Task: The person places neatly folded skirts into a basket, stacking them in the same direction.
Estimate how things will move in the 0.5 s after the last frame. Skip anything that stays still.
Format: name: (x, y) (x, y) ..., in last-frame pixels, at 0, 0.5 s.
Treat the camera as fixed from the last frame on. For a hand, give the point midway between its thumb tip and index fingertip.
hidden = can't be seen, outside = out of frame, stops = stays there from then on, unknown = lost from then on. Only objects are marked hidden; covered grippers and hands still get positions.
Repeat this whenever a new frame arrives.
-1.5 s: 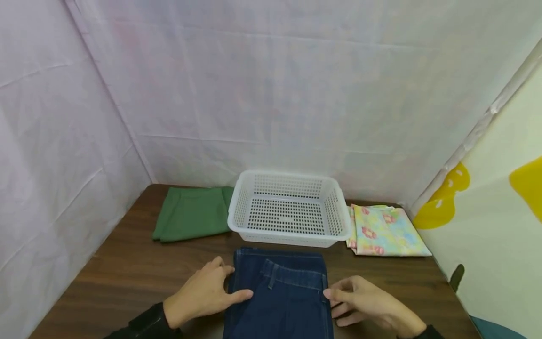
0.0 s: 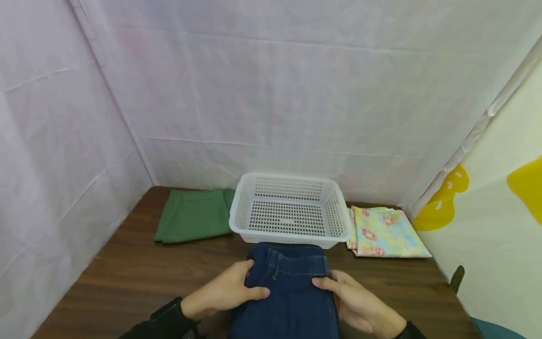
folded blue denim skirt: (285, 291) (295, 278)
left hand: (269, 280) (267, 255)
right hand: (305, 278) (318, 257)

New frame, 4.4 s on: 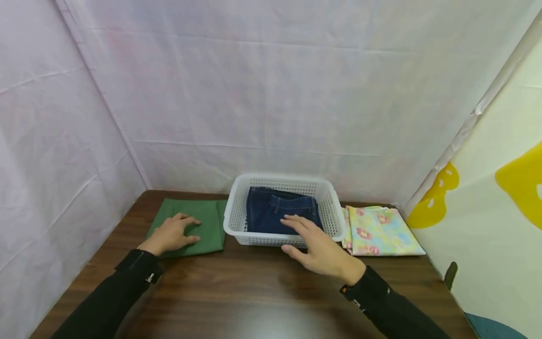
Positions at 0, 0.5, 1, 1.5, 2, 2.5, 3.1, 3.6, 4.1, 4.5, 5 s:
folded green skirt: (188, 225) (186, 243) (192, 262) (208, 289) (237, 292) (270, 288) (280, 289) (279, 289) (278, 291) (279, 291) (282, 286)
left hand: (199, 231) (195, 248) (200, 267) (212, 292) (241, 299) (257, 289) (248, 269) (239, 271) (246, 274) (254, 272) (259, 264)
right hand: (279, 233) (259, 249) (240, 269) (231, 288) (254, 280) (287, 276) (311, 260) (324, 266) (310, 268) (303, 267) (294, 270)

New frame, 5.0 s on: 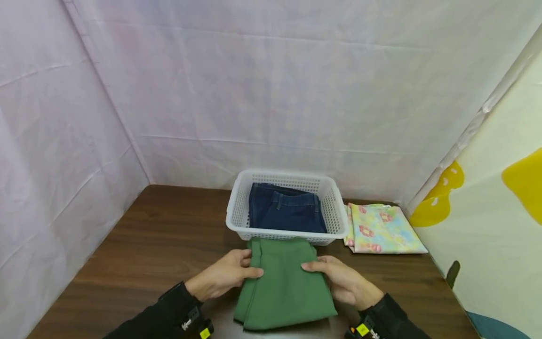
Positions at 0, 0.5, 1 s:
folded green skirt: (284, 282) (289, 273) (293, 237)
left hand: (261, 260) (256, 244) (257, 215)
right hand: (296, 267) (307, 259) (313, 220)

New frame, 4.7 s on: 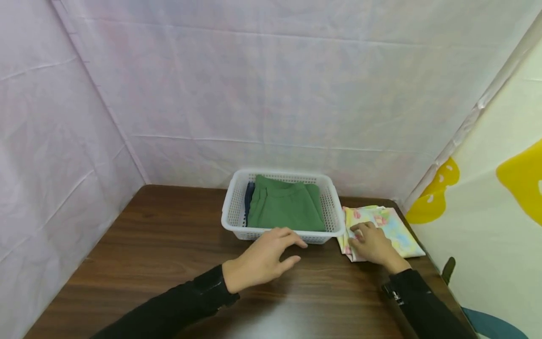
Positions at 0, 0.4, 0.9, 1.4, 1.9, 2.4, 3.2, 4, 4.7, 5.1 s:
folded pastel floral skirt: (379, 233) (376, 250) (377, 270) (357, 286) (313, 287) (281, 284) stops
left hand: (300, 252) (320, 273) (335, 279) (315, 288) (276, 286) (247, 280) (233, 260) (240, 273) (263, 275) (262, 277)
right hand: (346, 233) (348, 244) (343, 265) (325, 278) (289, 284) (259, 286) (302, 258) (320, 262) (297, 265) (287, 267)

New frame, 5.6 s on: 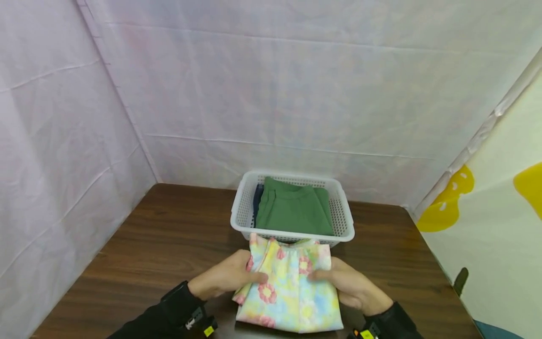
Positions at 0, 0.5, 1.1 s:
folded pastel floral skirt: (289, 284) (293, 278) (297, 256)
left hand: (270, 273) (270, 265) (270, 249)
right hand: (298, 269) (307, 260) (313, 240)

